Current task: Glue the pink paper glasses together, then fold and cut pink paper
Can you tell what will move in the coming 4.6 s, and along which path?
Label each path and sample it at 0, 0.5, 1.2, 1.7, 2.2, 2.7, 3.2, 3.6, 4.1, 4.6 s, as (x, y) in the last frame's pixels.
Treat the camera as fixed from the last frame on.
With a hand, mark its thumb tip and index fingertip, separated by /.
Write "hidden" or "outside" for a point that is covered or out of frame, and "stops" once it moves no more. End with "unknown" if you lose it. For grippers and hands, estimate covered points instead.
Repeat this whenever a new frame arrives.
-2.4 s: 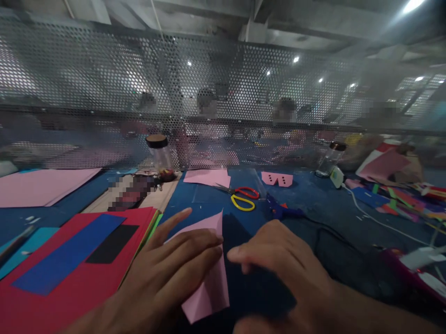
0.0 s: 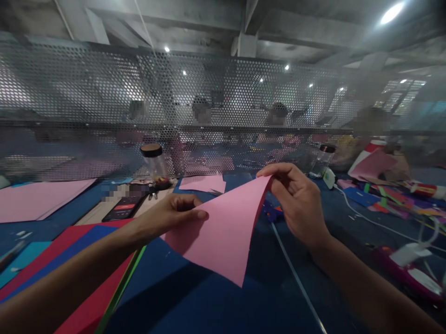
folded pink paper: (223, 230) (211, 242) (215, 248) (223, 252) (215, 273) stops
left hand: (208, 214)/(202, 220) (200, 216)/(192, 223) (186, 222)/(191, 208) (209, 290)/(227, 284) (180, 317)/(205, 314) (196, 297)/(219, 277) (197, 298)/(219, 276) (195, 299)/(218, 280) (200, 294)/(218, 277) (204, 304)/(217, 293)
right hand: (268, 179)/(262, 174) (256, 189)/(248, 178) (243, 228)/(253, 242) (241, 233)/(244, 242) (247, 231)/(244, 219) (249, 239)/(245, 240) (251, 243)/(244, 243) (254, 244)/(244, 245) (248, 242)/(242, 238) (251, 251)/(241, 251)

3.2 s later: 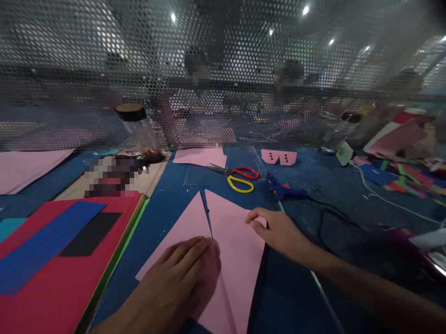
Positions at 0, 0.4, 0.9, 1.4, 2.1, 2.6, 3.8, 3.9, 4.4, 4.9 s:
left hand: (195, 277)/(219, 255) (194, 279)/(218, 259) (198, 275)/(218, 257) (203, 285)/(217, 273) (202, 283)/(218, 269) (202, 289)/(220, 277) (206, 295)/(224, 280) (205, 294)/(224, 279) (204, 290)/(222, 278) (206, 291)/(221, 281)
right hand: (255, 223)/(246, 223) (258, 224)/(246, 225) (252, 223)/(245, 218) (255, 232)/(244, 231) (253, 232)/(243, 232) (251, 236)/(241, 237) (248, 241)/(238, 242) (248, 240)/(238, 241) (250, 243)/(238, 245) (252, 243)/(240, 246)

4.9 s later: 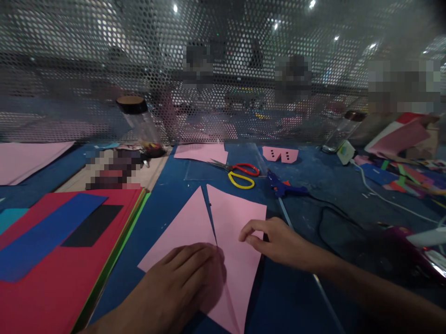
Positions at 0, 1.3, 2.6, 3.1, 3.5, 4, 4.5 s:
right hand: (252, 238)/(240, 241) (251, 240)/(238, 244) (251, 239)/(237, 244) (245, 243)/(234, 243) (243, 245)/(232, 244) (247, 246)/(234, 249) (248, 246)/(235, 250)

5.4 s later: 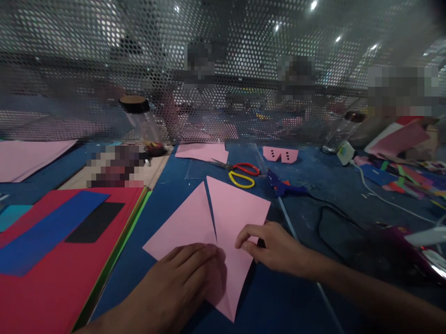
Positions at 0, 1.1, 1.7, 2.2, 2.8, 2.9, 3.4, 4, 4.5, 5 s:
folded pink paper: (217, 241) (217, 241) (218, 236) (217, 239) (217, 239) (217, 239) (217, 239) (219, 230) (223, 225) (221, 238)
left hand: (205, 280)/(221, 271) (204, 281)/(221, 275) (203, 276)/(222, 269) (201, 239)/(200, 207) (202, 241)/(200, 209) (201, 242)/(199, 209) (201, 240)/(198, 209) (187, 219)/(186, 199) (178, 222)/(183, 203) (142, 288)/(181, 242)
right hand: (249, 244)/(236, 247) (248, 244)/(236, 248) (244, 239)/(234, 241) (247, 246)/(235, 250) (247, 247)/(235, 252) (247, 247)/(234, 252) (247, 248)/(235, 252) (251, 244)/(238, 246) (250, 236)/(241, 240) (249, 233)/(241, 238)

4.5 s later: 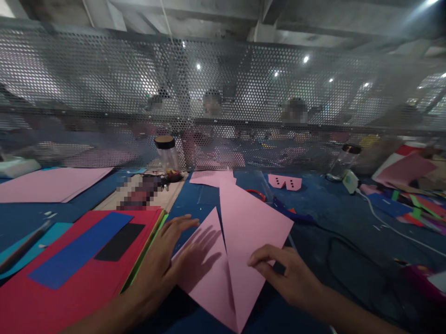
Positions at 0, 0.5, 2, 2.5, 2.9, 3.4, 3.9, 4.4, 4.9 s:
folded pink paper: (231, 250) (230, 263) (226, 252) stops
left hand: (192, 244)/(198, 227) (164, 302)/(194, 264) (204, 276)/(219, 265) (214, 290)/(230, 277) (215, 293)/(227, 276) (214, 294)/(229, 267) stops
right hand: (256, 264)/(248, 267) (256, 259)/(248, 264) (250, 259)/(240, 260) (252, 258)/(242, 259) (254, 258)/(243, 261) stops

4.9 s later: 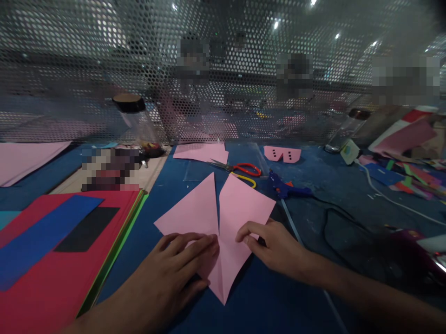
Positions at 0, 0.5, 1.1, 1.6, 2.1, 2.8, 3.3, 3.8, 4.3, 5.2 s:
folded pink paper: (219, 232) (218, 231) (222, 224) (225, 229) (211, 239) (175, 212) (174, 211) (177, 208) (189, 205) (223, 169)
red and yellow scissors: (240, 172) (240, 172) (240, 172) (240, 172) (240, 172) (240, 175) (239, 175) (269, 188) (260, 211) (268, 201)
left hand: (206, 275)/(221, 247) (202, 272)/(222, 254) (198, 267)/(211, 262) (198, 265)/(210, 241) (192, 247)/(199, 234) (157, 231)/(158, 213) (155, 227)/(159, 212) (156, 229)/(160, 208) (168, 234)/(170, 199) (232, 193)/(247, 171)
right hand: (251, 237)/(238, 241) (247, 237)/(237, 238) (245, 233)/(238, 234) (250, 230)/(243, 230) (263, 206)/(252, 186) (239, 175)/(239, 167) (237, 173)/(238, 165) (253, 195)/(253, 212) (233, 224)/(245, 213) (237, 214)/(255, 196)

